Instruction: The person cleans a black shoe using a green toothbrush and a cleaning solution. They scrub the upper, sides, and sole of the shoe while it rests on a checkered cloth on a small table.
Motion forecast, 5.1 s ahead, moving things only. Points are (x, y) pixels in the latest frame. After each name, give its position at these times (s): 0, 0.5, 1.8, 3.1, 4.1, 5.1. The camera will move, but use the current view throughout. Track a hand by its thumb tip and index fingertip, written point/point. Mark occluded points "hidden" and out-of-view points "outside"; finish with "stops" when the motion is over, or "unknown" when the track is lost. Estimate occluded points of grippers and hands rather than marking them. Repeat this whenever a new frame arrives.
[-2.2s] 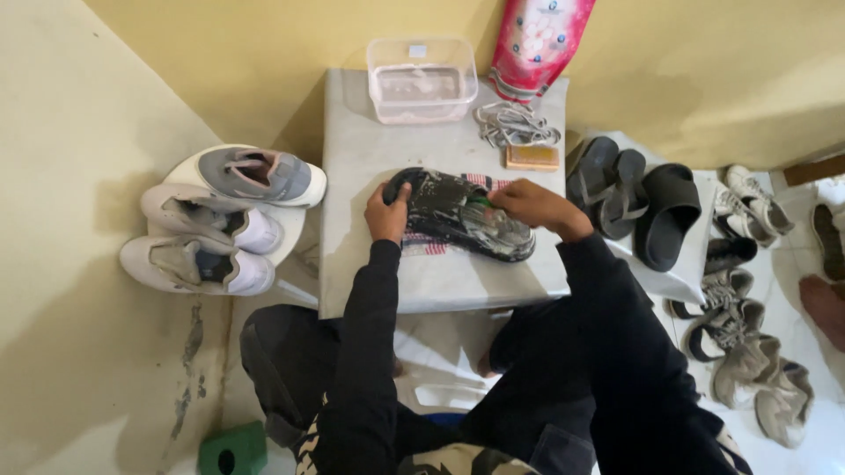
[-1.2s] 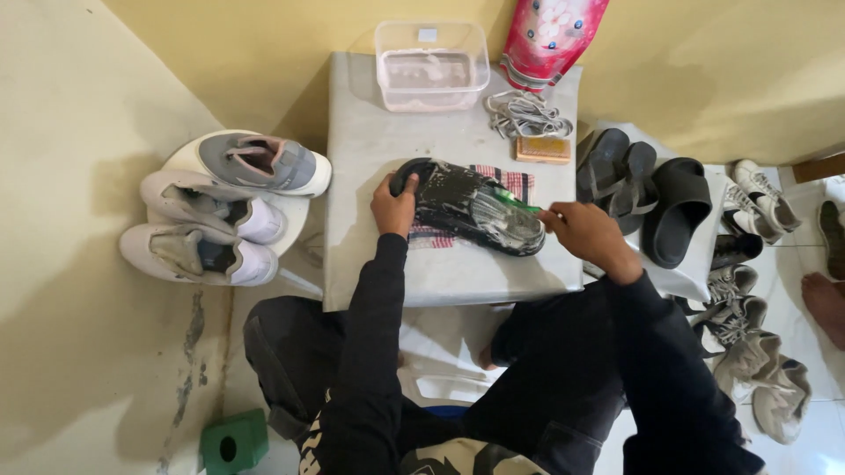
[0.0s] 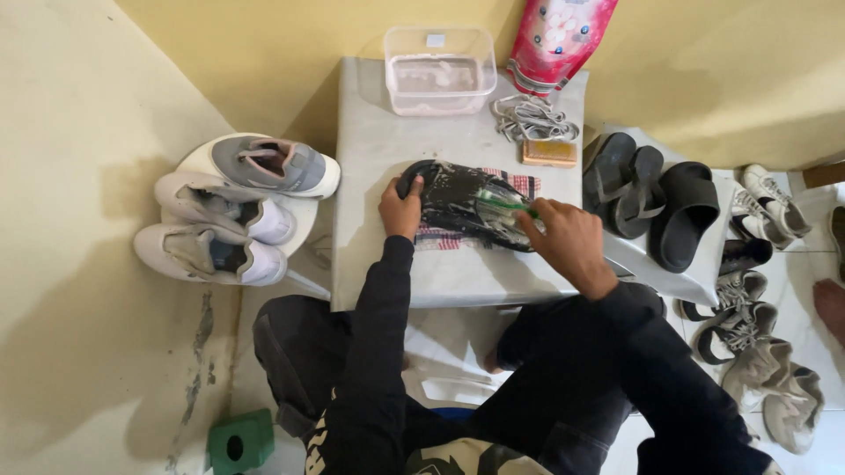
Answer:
black slide sandal: (471, 205) (480, 196) (462, 199) (432, 177) stops
green toothbrush: (516, 207) (577, 181) (481, 60) (513, 179) (505, 235) (485, 242)
left hand: (418, 176)/(413, 185) (414, 169)/(413, 171) (441, 194)/(455, 177) (454, 164)/(395, 169) (453, 175)/(383, 174) (447, 166)/(384, 175)
right hand: (516, 214)/(537, 217) (560, 206)/(577, 224) (501, 56)/(511, 60) (535, 199)/(527, 184) (524, 247)/(517, 244) (503, 255)/(490, 244)

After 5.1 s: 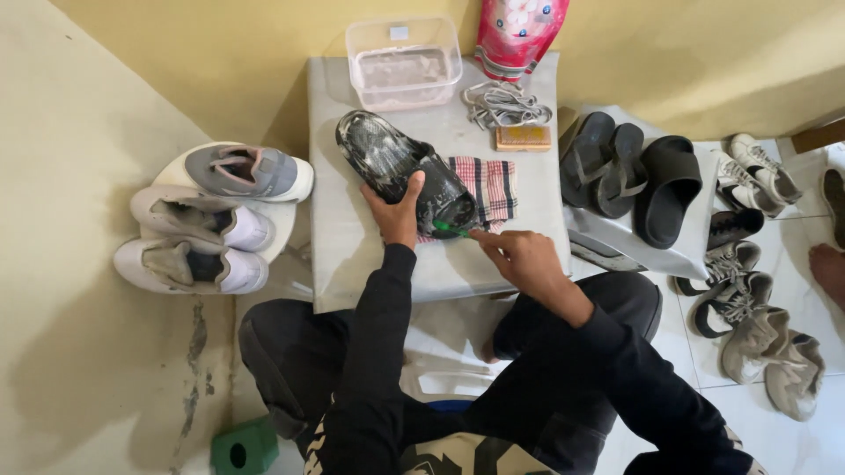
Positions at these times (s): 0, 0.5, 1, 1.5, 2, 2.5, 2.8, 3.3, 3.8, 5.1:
green toothbrush: (469, 234) (484, 202) (456, 215) (477, 202) (455, 218) (467, 197) (467, 196) (495, 221) (486, 199) (466, 214)
right hand: (487, 245)/(474, 235) (498, 218)/(484, 204) (473, 230)/(452, 216) (488, 217)/(485, 210) (449, 225)/(450, 221) (467, 205)/(469, 204) (469, 210)/(472, 209) (504, 229)/(511, 225) (495, 210)/(495, 209) (475, 226)/(480, 225)

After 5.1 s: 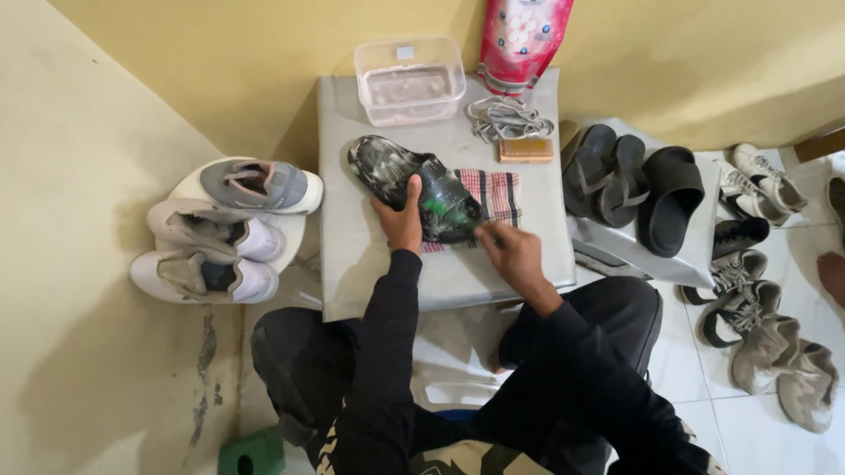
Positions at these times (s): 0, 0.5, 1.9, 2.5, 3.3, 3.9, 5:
black slide sandal: (415, 189) (414, 188) (420, 188) (418, 187) (416, 189) (413, 190) (428, 203)
green toothbrush: (467, 222) (462, 230) (464, 178) (479, 239) (453, 87) (452, 73) (479, 169)
left hand: (414, 174)/(382, 184) (416, 172)/(380, 185) (412, 170)/(379, 185) (430, 173)/(384, 183) (428, 189)/(368, 172) (432, 195)/(382, 173) (390, 175)/(406, 165)
right hand: (476, 233)/(481, 233) (475, 241)/(486, 243) (474, 191)/(485, 192) (490, 255)/(493, 248) (465, 82)/(467, 78) (468, 78)/(472, 75) (499, 189)/(488, 176)

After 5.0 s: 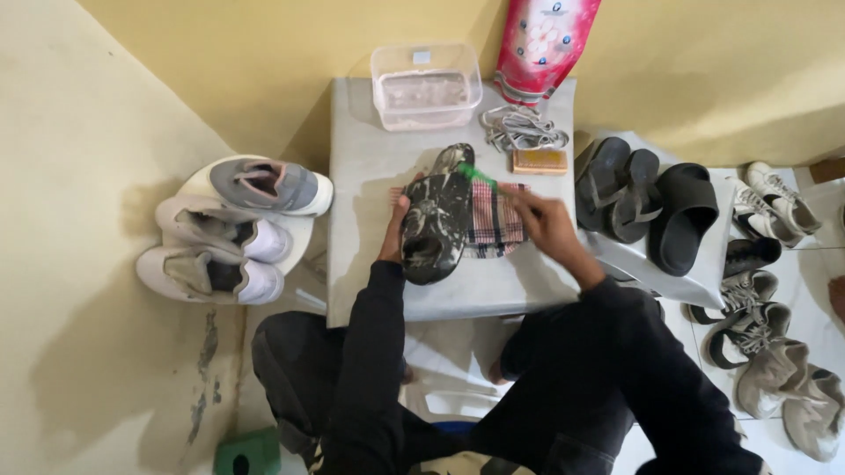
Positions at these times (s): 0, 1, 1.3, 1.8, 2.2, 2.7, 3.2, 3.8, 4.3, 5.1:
green toothbrush: (492, 183) (490, 196) (488, 227) (486, 233) (482, 179) (492, 200) (483, 222) (486, 233) (486, 225) (492, 225)
left hand: (401, 186)/(418, 176) (398, 191)/(425, 194) (397, 191)/(426, 193) (403, 187)/(429, 190) (398, 185)/(425, 187) (398, 193)/(428, 194) (400, 188)/(420, 188) (401, 197)/(423, 194) (409, 194)/(422, 193) (412, 189)/(425, 181)
right hand: (512, 205)/(501, 191) (506, 218)/(493, 202) (501, 250)/(492, 249) (503, 255)/(493, 240) (498, 204)/(488, 182) (504, 226)/(497, 204) (503, 244)/(491, 227) (507, 255)/(496, 244) (507, 255)/(496, 231) (505, 245)/(497, 228)

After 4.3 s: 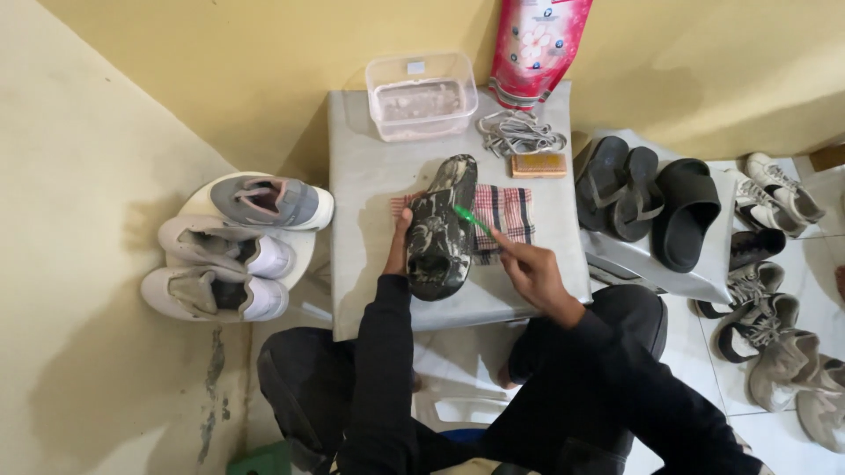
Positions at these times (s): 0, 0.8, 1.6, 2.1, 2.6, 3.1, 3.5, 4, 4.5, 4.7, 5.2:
black slide sandal: (442, 227) (446, 221) (451, 228) (458, 226) (462, 232) (460, 230) (460, 229) (446, 219) (424, 217) (422, 222) (416, 220)
green toothbrush: (483, 227) (490, 227) (465, 246) (475, 250) (479, 258) (495, 234) (489, 247) (499, 241) (466, 222) (476, 202) (467, 225)
left hand: (405, 198)/(419, 196) (408, 193)/(422, 184) (422, 212)/(426, 190) (443, 205)/(436, 185) (454, 206)/(446, 188) (452, 206)/(443, 186) (434, 203)/(434, 186) (406, 195)/(422, 178) (380, 201)/(415, 189) (378, 210)/(410, 201) (374, 210)/(411, 199)
right hand: (506, 256)/(494, 232) (504, 246)/(495, 229) (493, 256)/(478, 249) (502, 257)/(485, 249) (506, 267)/(487, 257) (515, 252)/(504, 240) (510, 259)/(501, 252) (513, 258)/(506, 243) (483, 239)/(477, 233) (491, 219)/(486, 212) (473, 234)/(474, 222)

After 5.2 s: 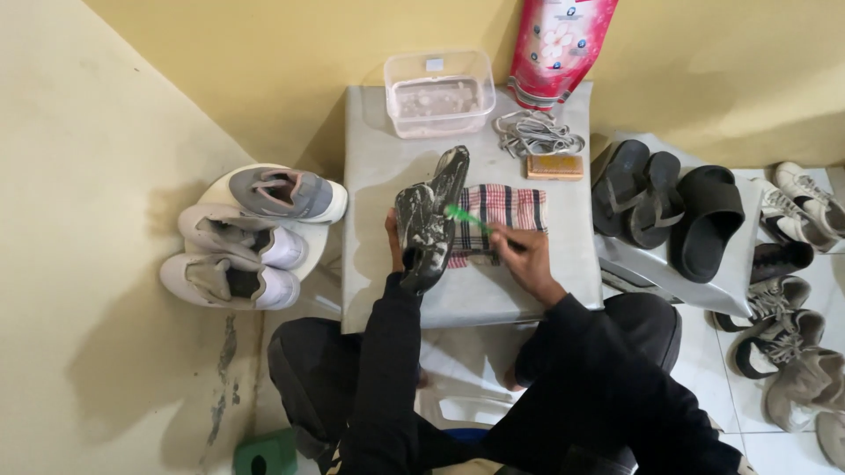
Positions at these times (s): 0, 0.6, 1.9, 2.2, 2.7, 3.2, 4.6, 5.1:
black slide sandal: (430, 220) (433, 220) (438, 220) (433, 217) (433, 219) (456, 223) (482, 203) (475, 213)
green toothbrush: (482, 227) (484, 237) (490, 216) (485, 258) (475, 260) (508, 245) (503, 98) (477, 110)
left hand: (389, 209)/(426, 199) (390, 210)/(428, 201) (396, 200)/(423, 193) (386, 202)/(418, 191) (389, 203)/(421, 195) (426, 198)/(432, 182) (438, 198)/(425, 197) (433, 213)/(418, 214)
right hand: (488, 236)/(489, 225) (493, 247)/(491, 236) (502, 231)/(499, 221) (498, 268)/(493, 254) (488, 272)/(483, 258) (520, 259)/(514, 257) (524, 107)/(531, 97) (487, 100)/(492, 104)

